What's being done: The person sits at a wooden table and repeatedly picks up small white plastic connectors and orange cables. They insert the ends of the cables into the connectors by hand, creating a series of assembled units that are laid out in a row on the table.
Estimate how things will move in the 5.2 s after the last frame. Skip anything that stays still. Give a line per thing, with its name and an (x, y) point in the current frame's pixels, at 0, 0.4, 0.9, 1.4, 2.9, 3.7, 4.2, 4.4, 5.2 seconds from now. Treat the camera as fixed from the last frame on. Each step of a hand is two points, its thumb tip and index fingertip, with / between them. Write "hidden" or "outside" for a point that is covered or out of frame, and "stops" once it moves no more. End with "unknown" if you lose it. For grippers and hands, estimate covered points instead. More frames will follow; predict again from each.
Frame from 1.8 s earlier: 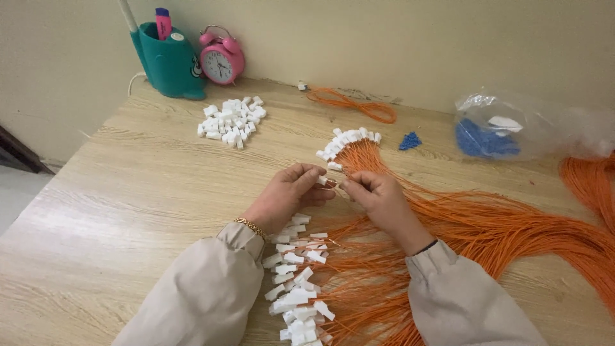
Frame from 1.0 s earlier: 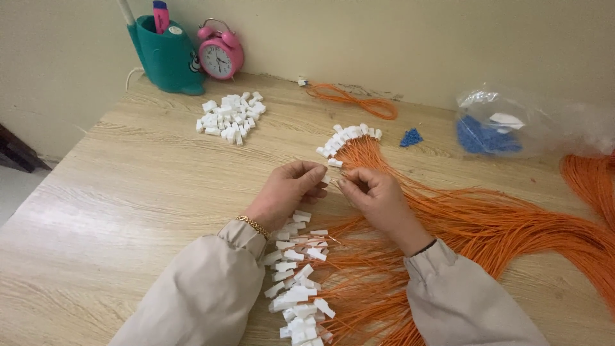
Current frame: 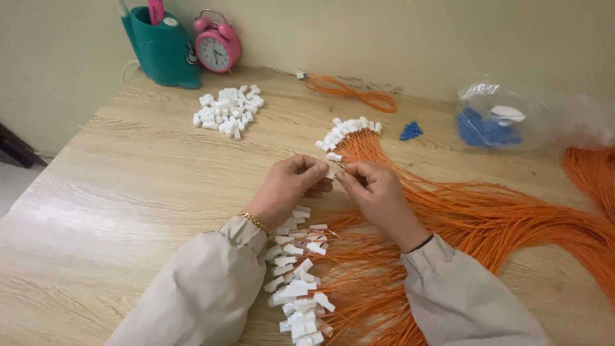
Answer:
white connector with orange cable: (330, 175) (330, 175) (322, 203) (324, 206) (334, 173) (324, 170) (326, 171) (328, 171) (332, 173)
left hand: (328, 164)/(325, 171) (328, 165)/(326, 172) (324, 201)/(324, 196) (324, 205)/(323, 197) (330, 174)/(333, 167) (318, 171)/(331, 162) (319, 171)/(331, 162) (321, 172)/(331, 162) (326, 173)/(334, 165)
right hand: (340, 171)/(339, 181) (340, 172)/(337, 182) (339, 191)/(338, 193) (339, 212)/(337, 209) (342, 177)/(338, 185) (347, 178)/(346, 174) (346, 176)/(348, 172) (347, 177)/(348, 173) (343, 176)/(339, 174)

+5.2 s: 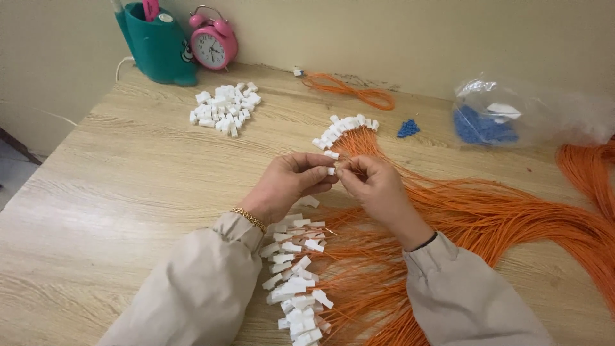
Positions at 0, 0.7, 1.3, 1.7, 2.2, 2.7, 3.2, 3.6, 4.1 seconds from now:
white connector with orange cable: (331, 171) (319, 171) (317, 178) (324, 175) (336, 164) (323, 157) stops
white connector with orange cable: hidden hidden (300, 205) (300, 205) (306, 189) (311, 172) (320, 172) stops
left hand: (325, 171)/(332, 163) (321, 173)/(323, 160) (310, 179)/(316, 169) (306, 189)/(312, 163) (319, 213)/(317, 204) (315, 175)/(314, 171) (327, 169)/(331, 161) (322, 164)/(328, 169) (314, 156)/(323, 167)
right hand: (342, 174)/(338, 172) (335, 182)/(328, 186) (328, 206)/(333, 204) (336, 192)/(337, 193) (346, 183)/(348, 184) (349, 169)/(348, 172) (337, 177)/(333, 182) (340, 175)/(338, 176) (340, 176)/(341, 177)

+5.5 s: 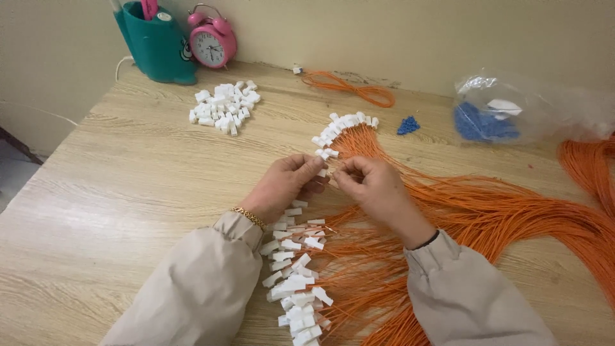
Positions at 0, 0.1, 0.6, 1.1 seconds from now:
left hand: (321, 158)/(323, 170) (324, 160)/(323, 171) (329, 161)/(328, 171) (323, 170)/(315, 161)
right hand: (336, 178)/(335, 179) (335, 177)/(334, 179) (332, 178)/(330, 179) (331, 189)/(322, 183)

